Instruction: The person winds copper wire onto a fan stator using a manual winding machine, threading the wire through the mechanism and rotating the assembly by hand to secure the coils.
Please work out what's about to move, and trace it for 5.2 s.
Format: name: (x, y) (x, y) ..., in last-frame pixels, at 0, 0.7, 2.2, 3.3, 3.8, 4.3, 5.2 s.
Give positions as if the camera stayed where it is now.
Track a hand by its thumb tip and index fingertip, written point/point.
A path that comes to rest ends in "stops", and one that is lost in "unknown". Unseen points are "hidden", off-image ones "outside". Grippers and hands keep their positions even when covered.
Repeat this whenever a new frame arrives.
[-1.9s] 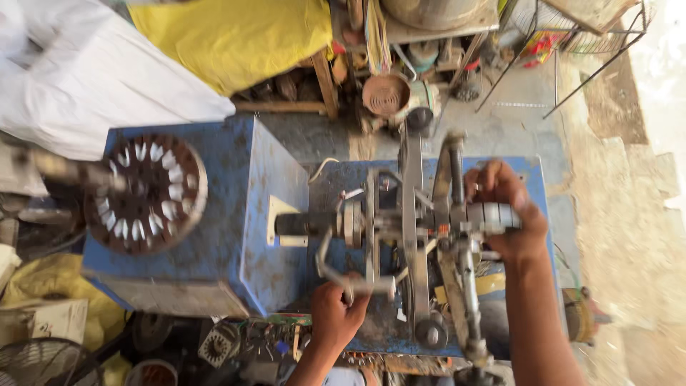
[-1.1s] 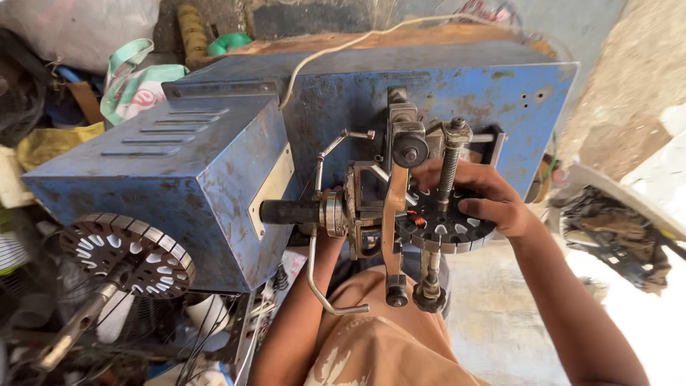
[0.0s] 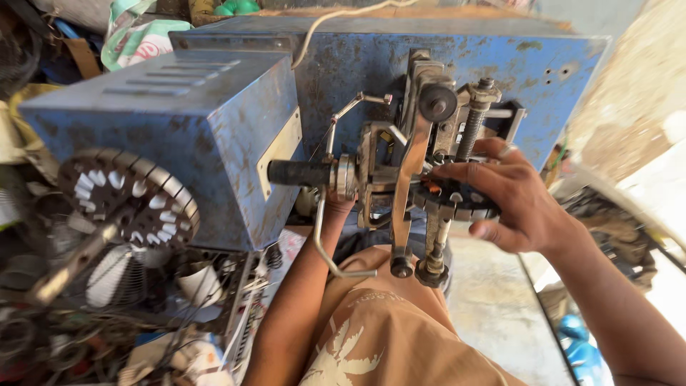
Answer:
slotted steel fan stator with copper coil: (456, 194) (447, 124) (459, 153) (460, 153) (456, 155) (458, 160) (460, 162)
bent metal winding flyer arm: (326, 178) (336, 98) (313, 123) (321, 193) (321, 215) (357, 240) (358, 210)
left hand: (364, 171)/(357, 157) (328, 144)/(310, 111) (327, 189)/(325, 177) (325, 229)/(310, 221) (341, 237)/(326, 236) (363, 236)/(352, 235) (377, 139)/(361, 129)
right hand: (476, 224)/(440, 169) (454, 136)/(437, 125) (467, 155)/(452, 144) (464, 154)/(457, 152) (460, 157)/(452, 154) (464, 161)/(457, 159) (463, 165)/(459, 163)

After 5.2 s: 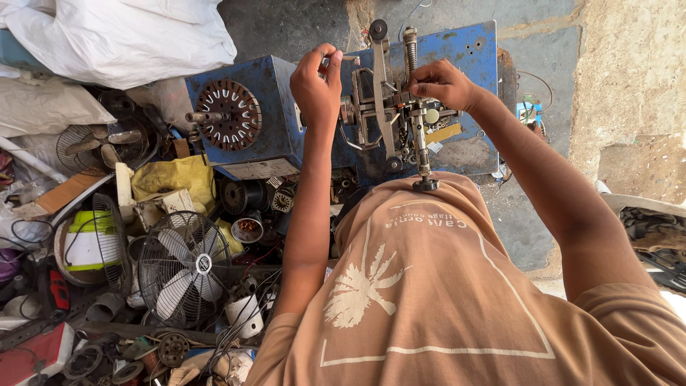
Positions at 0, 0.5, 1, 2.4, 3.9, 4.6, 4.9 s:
slotted steel fan stator with copper coil: (416, 95) (420, 102) (439, 137) (400, 180) stops
bent metal winding flyer arm: (343, 107) (347, 115) (362, 71) stops
thin copper wire strand: hidden hidden hidden (277, 146) (255, 139) (269, 138) (267, 136)
left hand: (340, 51)/(334, 51) (343, 45)/(341, 42) (279, 199)/(278, 194) (306, 145)/(307, 141) (254, 136)/(262, 141) (259, 139)/(266, 133) (253, 141)/(261, 138)
right hand: (413, 90)/(417, 97) (414, 97)/(418, 104) (450, 123)/(444, 116) (250, 146)/(254, 141) (254, 144)/(259, 138) (270, 145)/(275, 136) (282, 135)/(286, 136)

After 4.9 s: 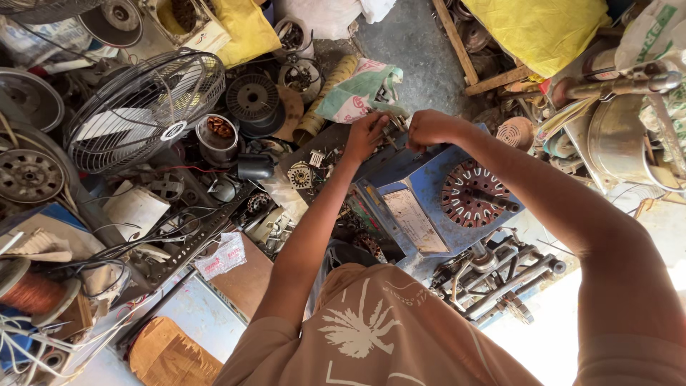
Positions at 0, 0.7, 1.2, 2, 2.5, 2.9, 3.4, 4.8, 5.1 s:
slotted steel fan stator with copper coil: (518, 309) (518, 309) (518, 309) (518, 309) (518, 309) (582, 236) (588, 227) (578, 251) (559, 283)
thin copper wire strand: (399, 129) (391, 125) (392, 122) (376, 102) hidden hidden hidden hidden hidden
left hand: (386, 119)/(389, 120) (381, 115)/(373, 115) (382, 114)/(373, 114) (372, 110)/(366, 97) (370, 172)/(365, 169) (434, 188)/(431, 190) (448, 192)/(451, 192) (401, 158)/(400, 158) (405, 111)/(410, 107)
right hand: (413, 146)/(413, 149) (408, 148)/(411, 148) (409, 145)/(410, 146) (562, 152)/(555, 143) (607, 245)/(595, 231) (589, 212)/(562, 205) (584, 194)/(564, 189) (558, 224)/(558, 213) (554, 252)/(551, 244)

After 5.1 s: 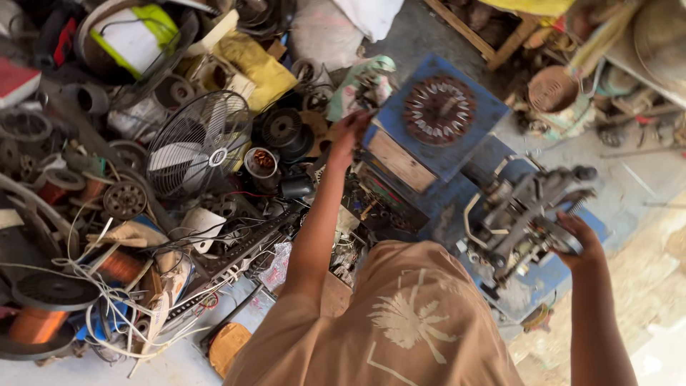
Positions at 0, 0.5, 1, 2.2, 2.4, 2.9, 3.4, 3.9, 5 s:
thin copper wire strand: hidden (401, 105) (404, 116) (402, 114) (378, 99) (380, 96) (371, 103) (370, 90) (398, 74)
left hand: (361, 119)/(368, 116) (400, 104)/(400, 104) (409, 117)/(411, 113) (404, 115)/(406, 110) (386, 102)/(382, 91) (382, 92)/(386, 96) (371, 101)/(373, 104) (372, 93)/(367, 83) (410, 84)/(382, 65)
right hand: (572, 215)/(569, 210) (577, 222)/(576, 219) (579, 219)/(578, 217) (578, 217)/(575, 216) (578, 217)/(575, 216) (579, 218)/(574, 215) (580, 218)/(577, 216) (584, 219)/(581, 217) (404, 73)/(392, 69)

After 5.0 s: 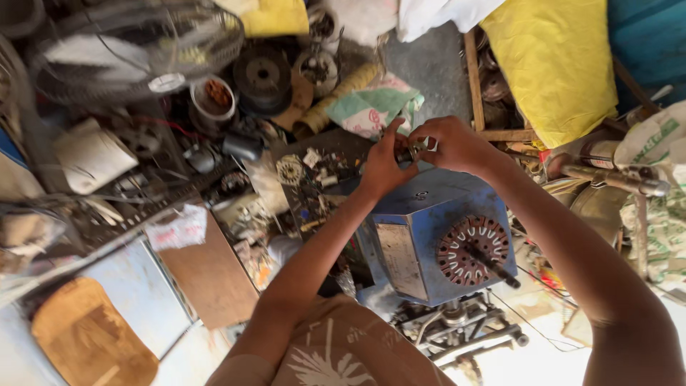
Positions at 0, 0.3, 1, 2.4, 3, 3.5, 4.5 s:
thin copper wire strand: (413, 147) (414, 150) (417, 151) (425, 156) (428, 158) (428, 154) (432, 163)
left hand: (416, 161)/(403, 117) (419, 161)/(406, 120) (424, 158)/(409, 127) (411, 136)/(406, 134) (420, 133)/(413, 129) (419, 132)/(413, 127) (409, 136)/(402, 110)
right hand: (420, 156)/(411, 140) (418, 155)/(411, 135) (421, 157)/(414, 141) (431, 171)/(432, 176) (434, 175)/(435, 177) (433, 175)/(434, 175) (434, 172)/(435, 171)

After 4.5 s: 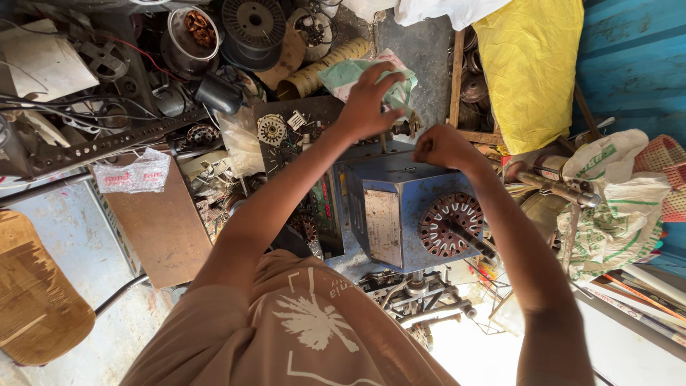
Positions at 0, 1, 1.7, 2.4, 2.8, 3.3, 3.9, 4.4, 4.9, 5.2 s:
thin copper wire strand: (415, 145) (420, 121) (413, 130) (412, 157) (411, 157) (410, 143) (402, 136) (409, 123) stops
left hand: (402, 112)/(401, 83) (404, 141)/(401, 111) (406, 142)/(404, 115) (403, 144)/(400, 117) (403, 144)/(400, 116) (402, 145)/(399, 114) (403, 147)/(399, 120) (400, 147)/(398, 119) (401, 130)/(399, 127) (394, 119)/(394, 116)
right hand: (415, 153)/(416, 153) (429, 119)/(427, 115) (419, 140)/(416, 135) (415, 159)/(413, 162) (414, 158)/(413, 161) (414, 146)/(415, 147) (405, 146)/(402, 136) (415, 123)/(413, 122) stops

